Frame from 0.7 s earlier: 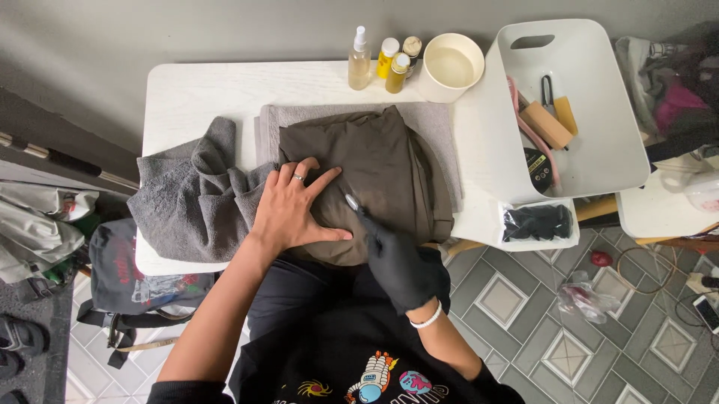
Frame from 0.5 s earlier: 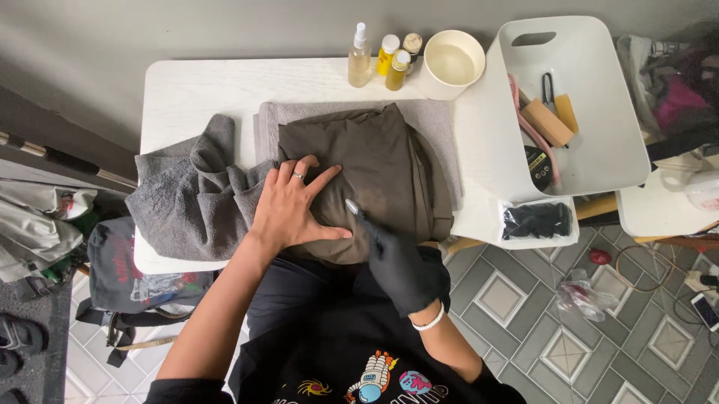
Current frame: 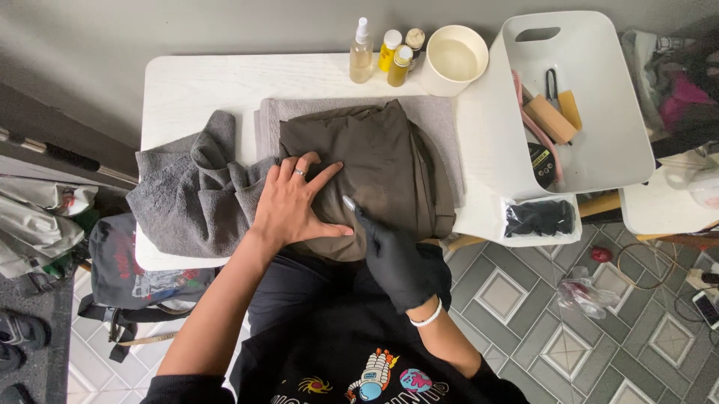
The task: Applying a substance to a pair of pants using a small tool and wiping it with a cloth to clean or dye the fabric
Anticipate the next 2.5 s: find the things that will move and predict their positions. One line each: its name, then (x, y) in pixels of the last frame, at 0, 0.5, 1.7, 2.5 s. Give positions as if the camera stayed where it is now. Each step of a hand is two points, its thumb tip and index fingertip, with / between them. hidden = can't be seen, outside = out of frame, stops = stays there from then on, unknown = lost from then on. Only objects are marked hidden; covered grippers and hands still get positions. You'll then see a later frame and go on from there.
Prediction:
small brush tool: (348, 202) (345, 202) (327, 198) (325, 196)
right hand: (350, 221)/(342, 206) (357, 226)/(367, 251) (337, 221)/(329, 197) (335, 235)/(331, 213)

